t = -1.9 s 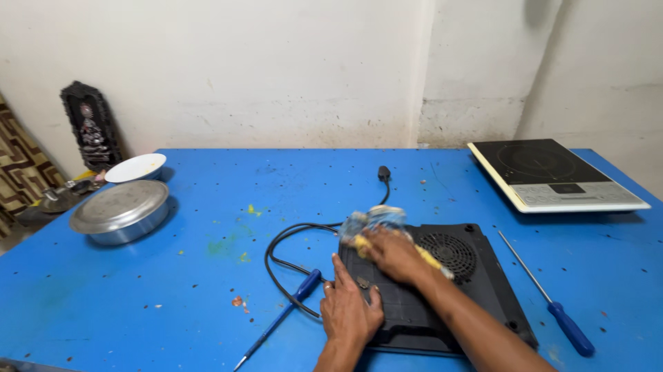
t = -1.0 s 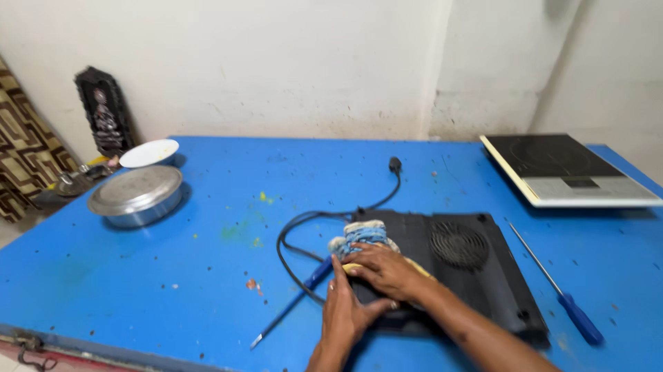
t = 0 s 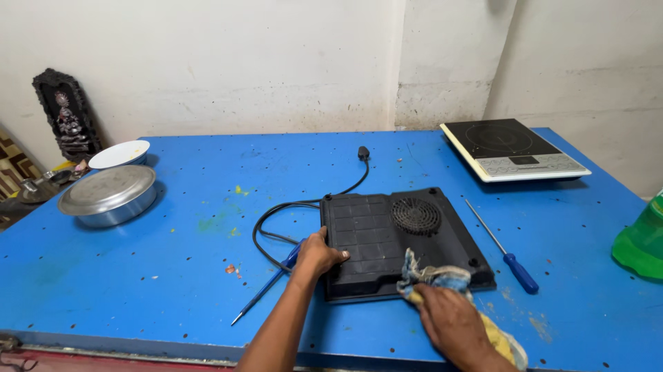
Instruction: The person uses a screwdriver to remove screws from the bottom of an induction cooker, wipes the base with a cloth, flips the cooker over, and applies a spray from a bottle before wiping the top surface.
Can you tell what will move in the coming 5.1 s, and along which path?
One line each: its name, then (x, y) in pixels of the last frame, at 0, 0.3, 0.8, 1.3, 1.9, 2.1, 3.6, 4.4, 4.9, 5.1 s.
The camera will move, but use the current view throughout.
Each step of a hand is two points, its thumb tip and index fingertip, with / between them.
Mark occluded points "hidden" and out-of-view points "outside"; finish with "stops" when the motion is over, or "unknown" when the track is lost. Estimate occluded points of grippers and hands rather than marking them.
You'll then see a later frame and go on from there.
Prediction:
Prestige induction cooker: (399, 244) (401, 243) (400, 238) (402, 243) (397, 243) (396, 243) (390, 257) (389, 261) (384, 261) (371, 263)
yellow and blue cloth: (456, 303) (425, 301) (433, 302) (372, 304) (484, 299) (495, 278) (463, 297) (446, 313) (481, 289) (459, 320)
left hand: (347, 257)/(328, 232) (348, 255)/(321, 226) (350, 252)/(322, 225) (349, 256)/(321, 226) (347, 254)/(322, 226) (349, 253)/(323, 226) (391, 236)/(375, 209) (391, 247)/(375, 211) (371, 256)/(317, 242) (358, 240)/(316, 218)
right hand: (423, 308)/(418, 285) (393, 293)/(393, 286) (397, 307)/(393, 291) (334, 325)/(326, 318) (455, 308)/(450, 295) (493, 296)/(487, 284) (450, 304)/(475, 286) (436, 321)/(449, 305) (478, 252)/(482, 265) (471, 305)/(469, 308)

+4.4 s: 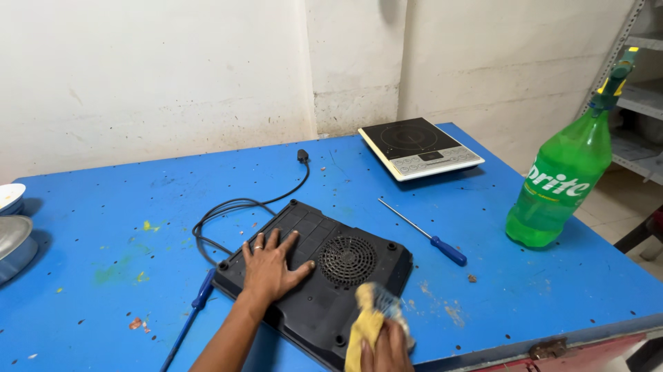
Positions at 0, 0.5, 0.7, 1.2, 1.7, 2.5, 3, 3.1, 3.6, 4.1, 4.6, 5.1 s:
Prestige induction cooker: (314, 281) (310, 282) (299, 285) (284, 289) (285, 283) (283, 276) (297, 281) (298, 283) (300, 276) (317, 272) (315, 274) (314, 279)
yellow and blue cloth: (375, 323) (406, 290) (389, 326) (344, 302) (345, 239) (267, 226) (333, 224) (344, 225) (359, 259) (342, 304) (382, 299) (415, 271)
left hand: (313, 266)/(295, 231) (295, 279)/(236, 275) (281, 264)/(234, 247) (287, 263)/(259, 244) (287, 261)/(259, 241) (285, 259)/(257, 244) (294, 260)/(269, 234) (284, 254)/(265, 227) (259, 276)/(222, 256) stops
right hand: (366, 333)/(377, 314) (398, 254)/(405, 266) (396, 309)/(397, 312) (347, 288)/(350, 277) (344, 224)/(350, 214) (248, 203)/(257, 206) (329, 202)/(338, 205) (347, 203)/(356, 208) (362, 256)/(357, 237) (338, 321)/(318, 316) (377, 320)/(359, 309) (397, 271)/(399, 254)

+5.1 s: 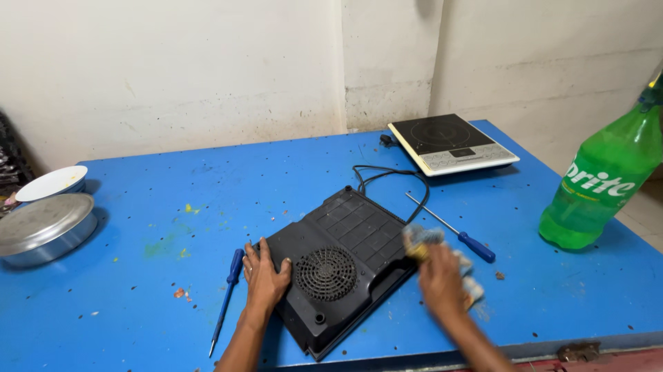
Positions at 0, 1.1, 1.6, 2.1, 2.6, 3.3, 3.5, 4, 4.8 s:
Prestige induction cooker: (341, 265) (340, 258) (342, 260) (343, 257) (335, 262) (344, 229) (342, 218) (337, 212) (335, 252)
yellow and blue cloth: (440, 262) (415, 250) (352, 203) (393, 221) (437, 258) (445, 215) (449, 180) (441, 184) (437, 249)
left hand: (288, 259)/(260, 236) (285, 258)/(259, 238) (287, 260)/(261, 240) (285, 257)/(258, 239) (287, 289)/(266, 290) (272, 275)/(261, 239) (282, 242)/(271, 214) (271, 172)/(266, 184) (271, 251)/(275, 261)
right hand: (422, 262)/(425, 245) (393, 223)/(396, 220) (337, 182)/(334, 180) (383, 200)/(385, 196) (427, 222)/(431, 235) (425, 174)/(426, 196) (435, 142)/(433, 163) (440, 152)/(436, 163) (416, 222)/(425, 219)

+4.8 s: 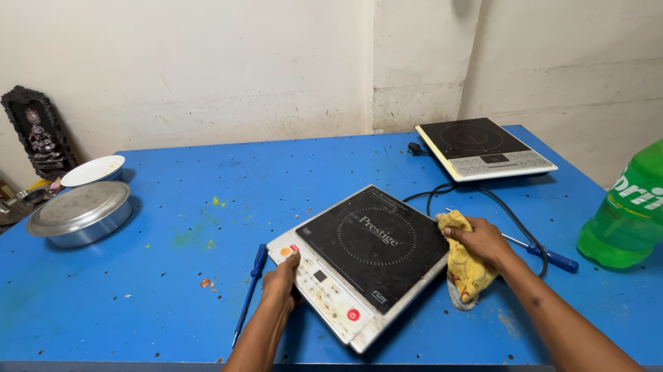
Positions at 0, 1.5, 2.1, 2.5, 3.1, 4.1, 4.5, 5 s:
Prestige induction cooker: (360, 260) (362, 256) (367, 253) (363, 267) (361, 267) (366, 273) stops
yellow and blue cloth: (467, 262) (364, 231) (431, 201) (492, 258) stops
green Sprite spray bottle: (629, 209) (629, 209) (629, 209) (629, 209) (653, 194) (649, 237) (569, 260) (514, 277)
left hand: (297, 257)/(300, 267) (334, 262)/(315, 244) (324, 267)/(294, 252) (313, 269)/(286, 255) (314, 272)/(291, 253) (646, 285)/(525, 213) (578, 274)/(490, 224) (557, 272)/(481, 262)
right hand: (445, 233)/(454, 230) (378, 228)/(387, 215) (446, 182)/(454, 175) (611, 171)/(657, 157) outside (586, 126)/(652, 132) (479, 177)/(518, 120) (410, 208)/(392, 209)

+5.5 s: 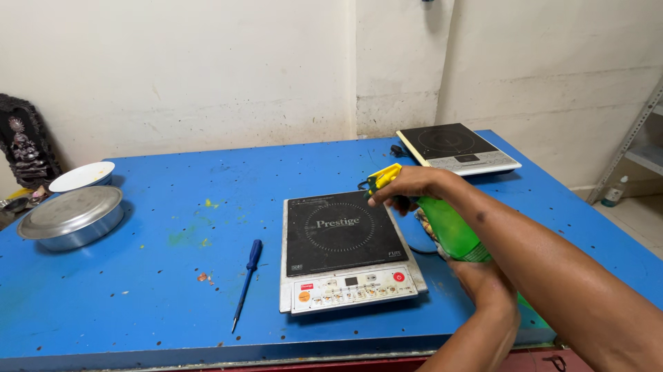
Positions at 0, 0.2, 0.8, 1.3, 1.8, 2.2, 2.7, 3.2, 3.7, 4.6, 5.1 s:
green Sprite spray bottle: (464, 240) (469, 241) (464, 241) (474, 240) (515, 254) (528, 259) (557, 278) (542, 301) (491, 301) (459, 258) (468, 264)
left hand: (509, 234)/(454, 234) (517, 245)/(453, 234) (507, 236)/(459, 233) (518, 242)/(463, 226) (544, 246)/(520, 220) (557, 247)/(539, 226) (595, 266)/(555, 244) (576, 279)/(519, 262) (536, 278)/(478, 260) (490, 242)/(467, 211) (498, 249)/(477, 219)
right hand: (375, 204)/(392, 203) (376, 197)/(395, 193) (375, 200)/(391, 197) (386, 193)/(396, 193) (416, 172)/(428, 175) (422, 181)/(431, 182) (428, 198)/(450, 204) (411, 232)/(428, 232) (369, 234)/(389, 229) (355, 167)/(360, 164) (361, 172)/(375, 173)

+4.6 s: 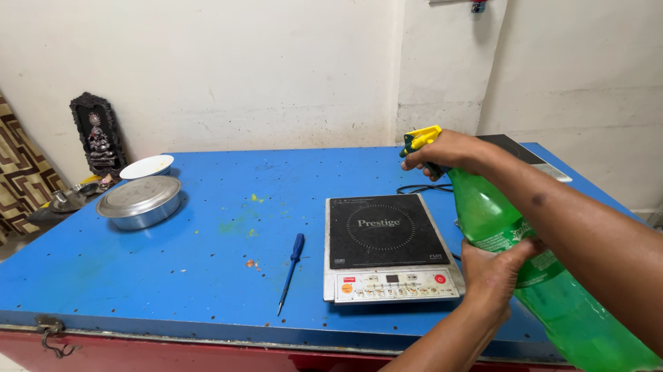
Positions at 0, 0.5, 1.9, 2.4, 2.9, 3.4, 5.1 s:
green Sprite spray bottle: (518, 248) (524, 253) (585, 301) (633, 318) (630, 321) outside (581, 180)
left hand: (544, 241)/(519, 212) (552, 248)/(529, 221) (608, 294)/(543, 262) (647, 300)/(574, 265) (662, 304)/(585, 266) outside/(621, 157) (344, 252)/(329, 235)
right hand: (405, 167)/(409, 165) (410, 172)/(423, 174) (444, 224)/(466, 228) (479, 243)/(502, 243) (475, 231)/(481, 227) outside/(661, 14) (403, 263)/(405, 238)

